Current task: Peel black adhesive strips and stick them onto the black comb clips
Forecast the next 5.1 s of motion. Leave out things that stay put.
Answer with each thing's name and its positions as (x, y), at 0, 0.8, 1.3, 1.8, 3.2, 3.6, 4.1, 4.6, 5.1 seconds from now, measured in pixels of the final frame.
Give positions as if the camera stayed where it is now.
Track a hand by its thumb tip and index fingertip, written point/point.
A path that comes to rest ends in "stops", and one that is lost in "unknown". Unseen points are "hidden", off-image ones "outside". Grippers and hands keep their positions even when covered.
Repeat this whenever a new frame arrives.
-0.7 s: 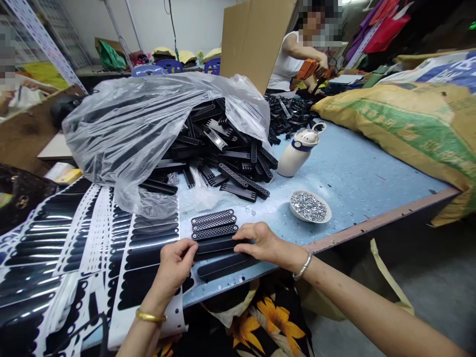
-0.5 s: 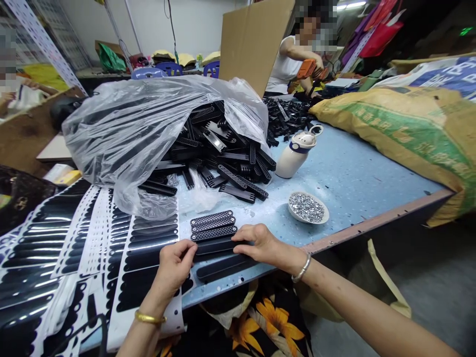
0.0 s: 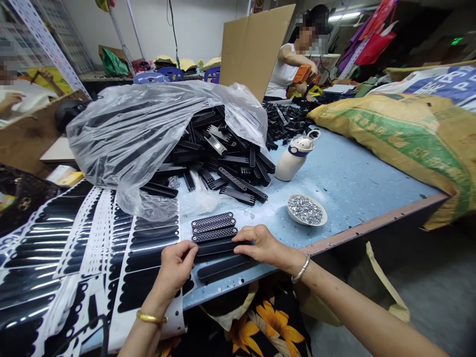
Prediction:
black comb clip: (216, 250) (220, 249) (225, 247) (226, 245) (215, 254) (220, 246) (222, 247) (219, 251) (219, 251)
thin black pick tool: hidden (268, 238) (241, 239) hidden (268, 241) (267, 240) stops
white sheet of black adhesive strips: (151, 262) (151, 262) (151, 262) (151, 262) (151, 262) (151, 262) (151, 262) (153, 265) (157, 275)
left hand: (197, 247)/(198, 255) (200, 251)/(204, 251) (219, 249)/(220, 244) (213, 244)/(216, 250) (208, 245)/(209, 248) (206, 242)/(208, 251) (211, 238)/(204, 254) (168, 292)/(159, 257) (143, 337)/(150, 304)
right hand: (233, 249)/(229, 245) (265, 233)/(264, 236) (232, 243)/(239, 247) (235, 226)/(246, 244) (217, 244)/(223, 249) (236, 225)/(240, 241) (235, 238)/(238, 245) (260, 240)/(262, 251) (177, 334)/(165, 319)

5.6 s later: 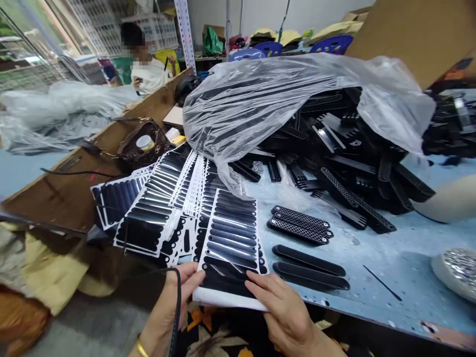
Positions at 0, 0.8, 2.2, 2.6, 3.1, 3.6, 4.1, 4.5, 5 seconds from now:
black comb clip: (297, 232) (297, 232) (297, 232) (297, 232) (297, 232) (292, 234) (300, 244) (297, 243) (294, 242)
black adhesive strip: hidden (224, 285) (305, 252) (326, 248) (317, 250) (340, 239) (306, 238) (302, 240) (298, 238)
white sheet of black adhesive strips: (232, 248) (233, 242) (220, 218) stops
right hand: (271, 299)/(246, 283) (220, 286)/(228, 295) (346, 244)/(334, 239) (372, 253)/(352, 252) (338, 265)/(328, 264) (360, 250)/(347, 247) (340, 251)/(328, 247) (329, 247)/(317, 245) (319, 248)/(308, 243)

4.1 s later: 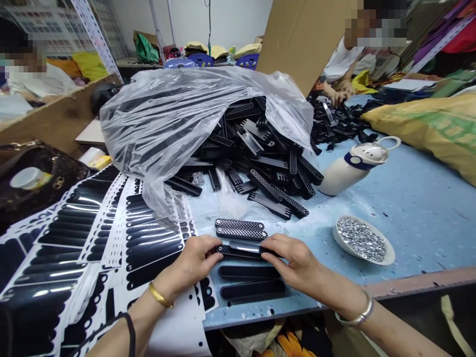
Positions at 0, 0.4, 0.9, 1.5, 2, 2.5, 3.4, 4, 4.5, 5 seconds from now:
right hand: (268, 252)/(259, 251) (260, 252)/(251, 252) (254, 254)/(245, 252) (252, 253)/(249, 259) (252, 253)/(249, 259) (252, 252)/(248, 257) (253, 254)/(245, 255) (251, 253)/(246, 255) (252, 254)/(245, 252) (295, 250)/(288, 252)

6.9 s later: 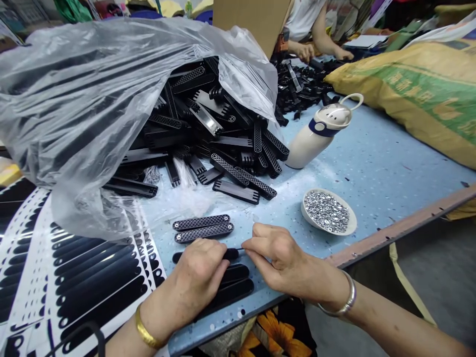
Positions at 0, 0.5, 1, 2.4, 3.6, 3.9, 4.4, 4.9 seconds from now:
black comb clip: (227, 255) (227, 256) (228, 254) (212, 259) (213, 257) stops
black adhesive strip: (229, 254) (230, 254) (230, 253) (213, 255) stops
thin black pick tool: (242, 249) (241, 248) (241, 246) (237, 234) stops
left hand: (224, 259)/(228, 262) (223, 258)/(230, 260) (225, 256)/(234, 256) (192, 256)/(196, 270) (190, 257)/(193, 274) stops
right hand: (253, 245)/(254, 265) (249, 245)/(250, 263) (245, 241)/(243, 254) (232, 252)/(239, 258) (234, 245)/(239, 252) (234, 244)/(238, 251) stops

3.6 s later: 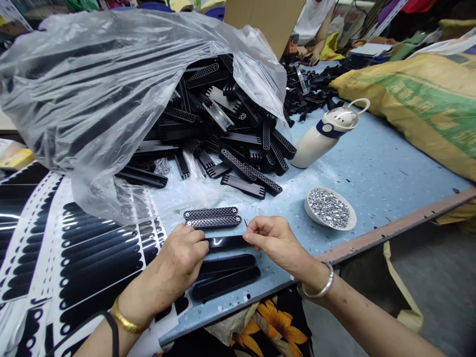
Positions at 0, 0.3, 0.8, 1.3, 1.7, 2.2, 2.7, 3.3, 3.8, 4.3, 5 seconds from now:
black comb clip: (224, 245) (224, 244) (224, 244) (224, 244) (225, 244) (218, 246) (206, 242) (205, 244) (199, 245) (196, 246) (213, 254)
black adhesive strip: (225, 242) (225, 241) (225, 241) (224, 241) (226, 242) (218, 243) (207, 241) (205, 241) (199, 243) (197, 245) (213, 252)
left hand: (203, 244)/(205, 260) (203, 243)/(204, 261) (203, 244)/(205, 260) (204, 244)/(205, 260) (204, 243)/(207, 257) (196, 243)/(191, 245) (195, 248)/(196, 250) (197, 248)/(199, 244) (191, 241)/(199, 243) (191, 240)/(192, 248) (196, 252)/(190, 262)
right hand: (245, 235)/(249, 241) (244, 234)/(248, 241) (243, 233)/(248, 240) (242, 234)/(249, 239) (245, 229)/(245, 237) (239, 229)/(242, 243) (215, 227)/(224, 239) (210, 231)/(217, 240) (201, 235)/(212, 243) (195, 234)/(208, 245) (229, 236)/(234, 248)

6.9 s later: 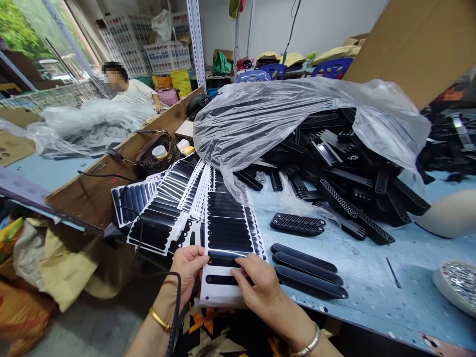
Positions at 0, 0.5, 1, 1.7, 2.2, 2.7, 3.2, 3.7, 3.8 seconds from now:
black comb clip: (297, 228) (297, 228) (297, 228) (297, 228) (297, 228) (296, 231) (300, 234) (306, 246) (306, 245)
black adhesive strip: (225, 261) (227, 255) (328, 245) (326, 252) (315, 245) (342, 236) (323, 226) (311, 242) (310, 242)
white sheet of black adhesive strips: (228, 245) (235, 232) (231, 244) (244, 230) stops
left hand: (213, 254)/(208, 260) (228, 254)/(225, 261) (205, 247)/(203, 240) (309, 236)/(294, 233) (311, 234)/(299, 232) (279, 230)/(276, 225) (286, 233)/(287, 233) (286, 237)/(288, 232) (286, 237)/(288, 233)
right hand: (237, 269)/(232, 266) (222, 250)/(228, 261) (366, 251)/(354, 257) (364, 271)/(348, 255) (329, 254)/(323, 256) (358, 246)/(352, 247) (338, 238)/(336, 240) (339, 253)/(331, 250) (334, 251)/(327, 249)

